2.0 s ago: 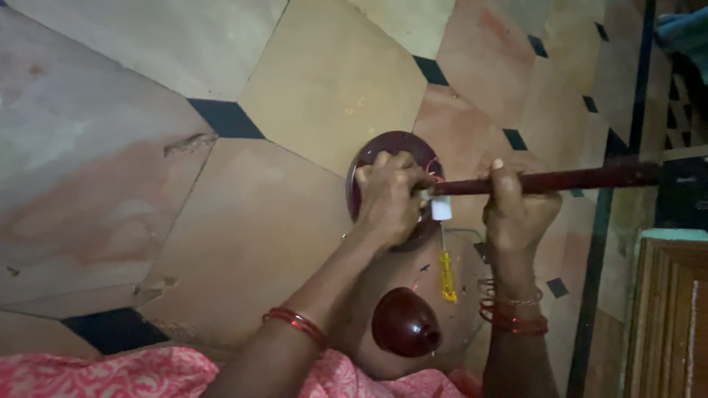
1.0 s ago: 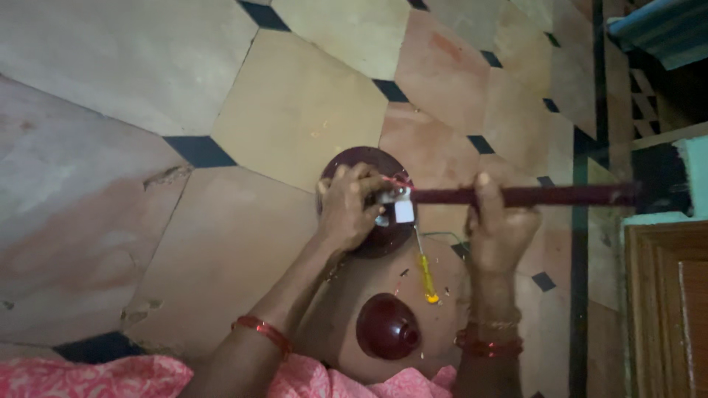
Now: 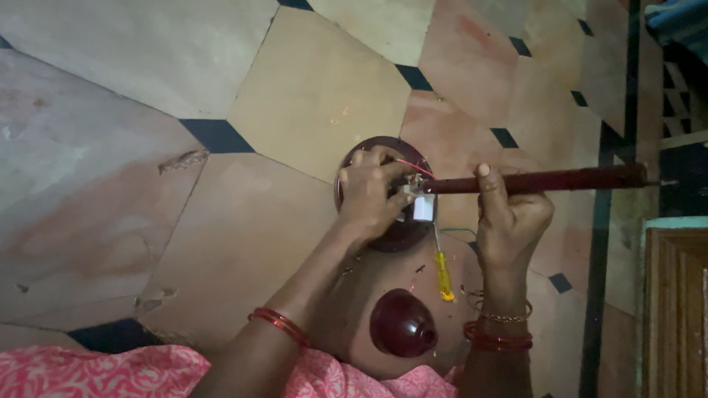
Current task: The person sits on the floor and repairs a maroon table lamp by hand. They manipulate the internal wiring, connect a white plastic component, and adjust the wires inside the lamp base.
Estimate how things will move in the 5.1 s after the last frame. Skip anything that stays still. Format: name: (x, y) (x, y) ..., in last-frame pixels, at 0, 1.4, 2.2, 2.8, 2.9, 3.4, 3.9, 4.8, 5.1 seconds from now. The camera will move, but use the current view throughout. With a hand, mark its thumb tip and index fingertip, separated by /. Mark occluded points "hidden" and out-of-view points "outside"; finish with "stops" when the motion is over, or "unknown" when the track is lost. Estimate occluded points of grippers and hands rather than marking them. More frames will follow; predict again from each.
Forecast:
maroon metal rod with wires: (537, 181) (511, 162) (483, 175) (481, 156) (495, 155) (499, 151) (514, 136) (503, 146) (511, 153)
left hand: (409, 199)/(413, 175) (408, 198)/(418, 181) (411, 189)/(418, 171) (415, 195)/(419, 170) (410, 196)/(419, 168) (402, 196)/(407, 165) (406, 190)/(415, 166) (416, 190)/(413, 168) (417, 182)/(419, 166)
right hand: (485, 166)/(477, 185) (452, 158)/(456, 185) (445, 162)/(449, 167) (452, 149)/(449, 163) (457, 150)/(450, 166) (456, 146)/(452, 161) (464, 135)/(456, 153) (443, 145)/(439, 163) (455, 180)/(448, 182)

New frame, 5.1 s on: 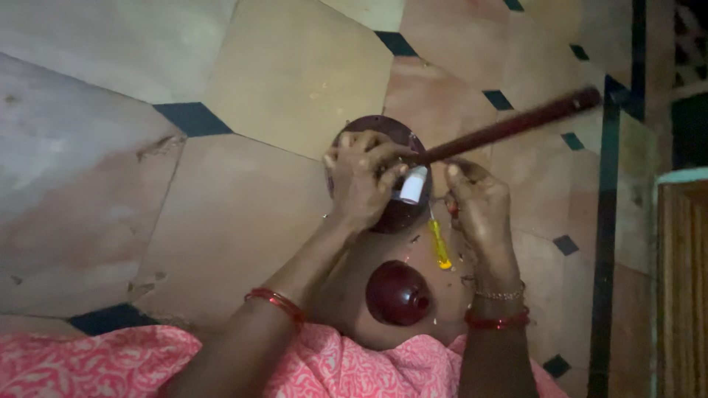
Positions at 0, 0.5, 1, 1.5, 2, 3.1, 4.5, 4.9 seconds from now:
maroon metal rod with wires: (504, 129) (493, 125) (490, 123) (549, 117) (481, 154) (449, 151) (475, 215) (419, 177)
white plastic capacitor: (413, 185) (413, 185) (413, 185) (413, 185) (413, 185) (413, 185) hidden (440, 170)
left hand: (407, 170)/(407, 152) (396, 185)/(406, 160) (397, 183)/(409, 160) (418, 176)/(431, 147) (441, 181)/(443, 156) (431, 185)/(432, 172) (458, 216)/(469, 233) (437, 175)/(445, 174)
right hand: (447, 164)/(440, 166) (416, 170)/(416, 164) (414, 170)/(419, 162) (442, 159)/(445, 156) (474, 161)/(462, 170) (481, 164)/(473, 168) (496, 184)/(499, 158) (446, 177)/(467, 146)

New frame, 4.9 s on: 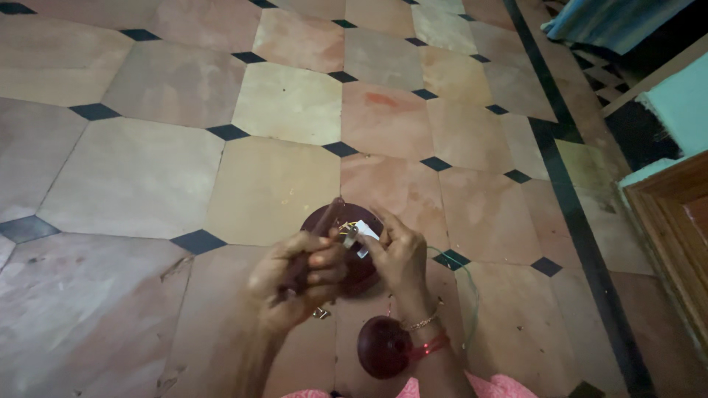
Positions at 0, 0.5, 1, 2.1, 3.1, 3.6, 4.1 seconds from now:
maroon metal rod with wires: (311, 248) (303, 267) (306, 214) (333, 204) (357, 203) (351, 214) (360, 208)
white plastic capacitor: (366, 232) (360, 225) (358, 224) (355, 233) (356, 233) (354, 239) (351, 238)
left hand: (322, 243)/(332, 240) (319, 289)/(335, 254) (315, 261)/(323, 223) (350, 224)/(347, 214) (346, 237)/(346, 209) (329, 251)/(325, 235) (335, 251)/(326, 235)
right hand: (367, 237)/(374, 209) (350, 239)/(350, 232) (348, 237)/(346, 227) (367, 238)/(363, 230) (356, 244)/(362, 229) (372, 250)/(364, 238) (365, 256)/(355, 240)

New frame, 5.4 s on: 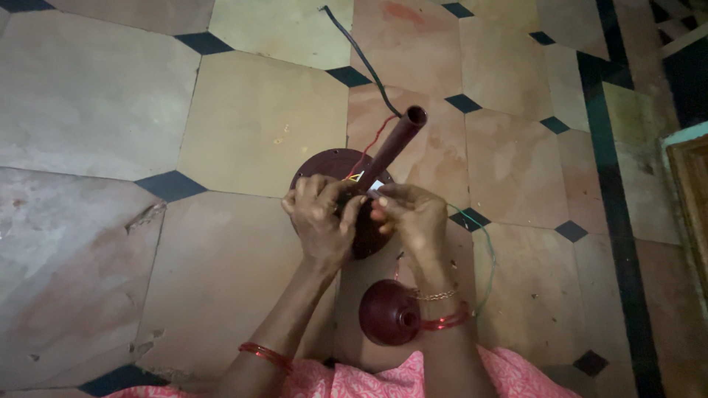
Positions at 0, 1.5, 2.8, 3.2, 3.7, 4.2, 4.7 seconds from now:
maroon metal rod with wires: (388, 153) (389, 153) (383, 145) (287, 93) (243, 106) (293, 128) (316, 142)
white plastic capacitor: (375, 186) (375, 186) (375, 186) (375, 186) (368, 186) (367, 185) (372, 204)
small metal bolt: (373, 197) hidden hidden (400, 183) (372, 199) (371, 200) (369, 219)
left hand: (361, 197)/(350, 183) (360, 198)/(350, 185) (357, 197)/(351, 180) (346, 180)/(334, 158) (315, 180)/(307, 167) (345, 196)/(342, 180) (351, 203)/(354, 187)
right hand: (382, 197)/(381, 189) (370, 202)/(370, 196) (372, 191)/(367, 186) (410, 182)/(400, 176) (379, 200)/(371, 187) (376, 203)/(366, 192) (378, 214)/(363, 196)

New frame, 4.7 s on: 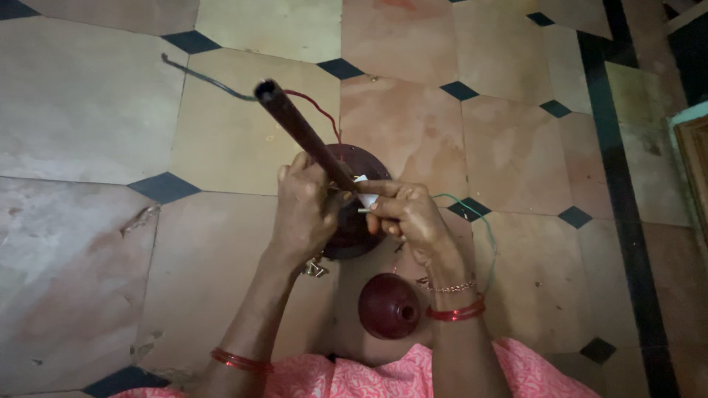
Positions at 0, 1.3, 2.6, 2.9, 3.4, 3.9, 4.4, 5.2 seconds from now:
maroon metal rod with wires: (306, 136) (268, 150) (332, 140) (355, 150) (374, 152) (355, 150) (369, 151) (363, 154)
white plastic capacitor: (366, 195) (368, 207) (376, 208) stops
small metal bolt: (364, 210) (373, 222) (383, 215) (380, 217) (384, 226) hidden hidden hidden
left hand: (344, 195)/(346, 178) (332, 194)/(325, 164) (353, 193)/(352, 165) (353, 189)/(353, 175) (352, 190)/(350, 180) (352, 193)/(353, 174) stops
right hand: (373, 205)/(358, 188) (380, 213)/(358, 194) (387, 208)/(363, 192) (388, 208)/(362, 189) (393, 216)/(366, 189) (378, 208)/(360, 192) (369, 198)/(369, 183) (362, 199)/(366, 186)

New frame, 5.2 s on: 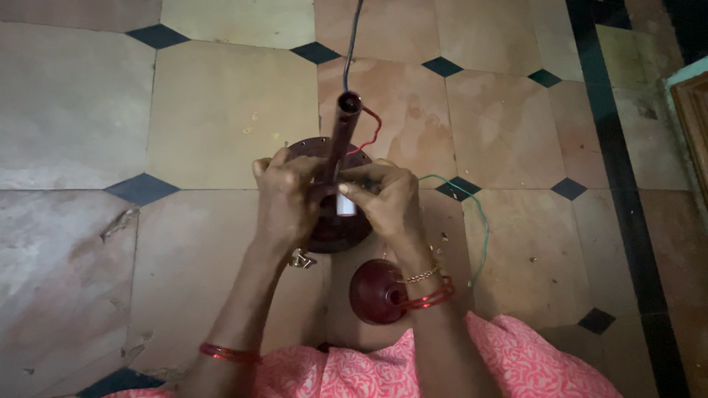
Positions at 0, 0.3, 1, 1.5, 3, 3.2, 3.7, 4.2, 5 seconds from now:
maroon metal rod with wires: (340, 142) (328, 135) (307, 125) (333, 126) (335, 134) (337, 134) (349, 138) (340, 137) (353, 145)
white plastic capacitor: (345, 203) (345, 203) (327, 209) (322, 211) (309, 211) (308, 211) (314, 213) (310, 212) (316, 220)
left hand: (335, 186)/(332, 164) (328, 187)/(320, 164) (310, 181)/(314, 158) (317, 184)/(315, 162) (318, 185)/(310, 169) (319, 184)/(310, 170) (319, 190)/(314, 173) (316, 190)/(309, 169) (316, 191)/(318, 172)
right hand: (343, 189)/(345, 175) (339, 185)/(342, 176) (326, 186)/(330, 180) (332, 186)/(338, 179) (326, 183)/(333, 179) (322, 183)/(332, 178) (343, 193)/(340, 179) (345, 191)/(345, 181) (336, 193)/(341, 183)

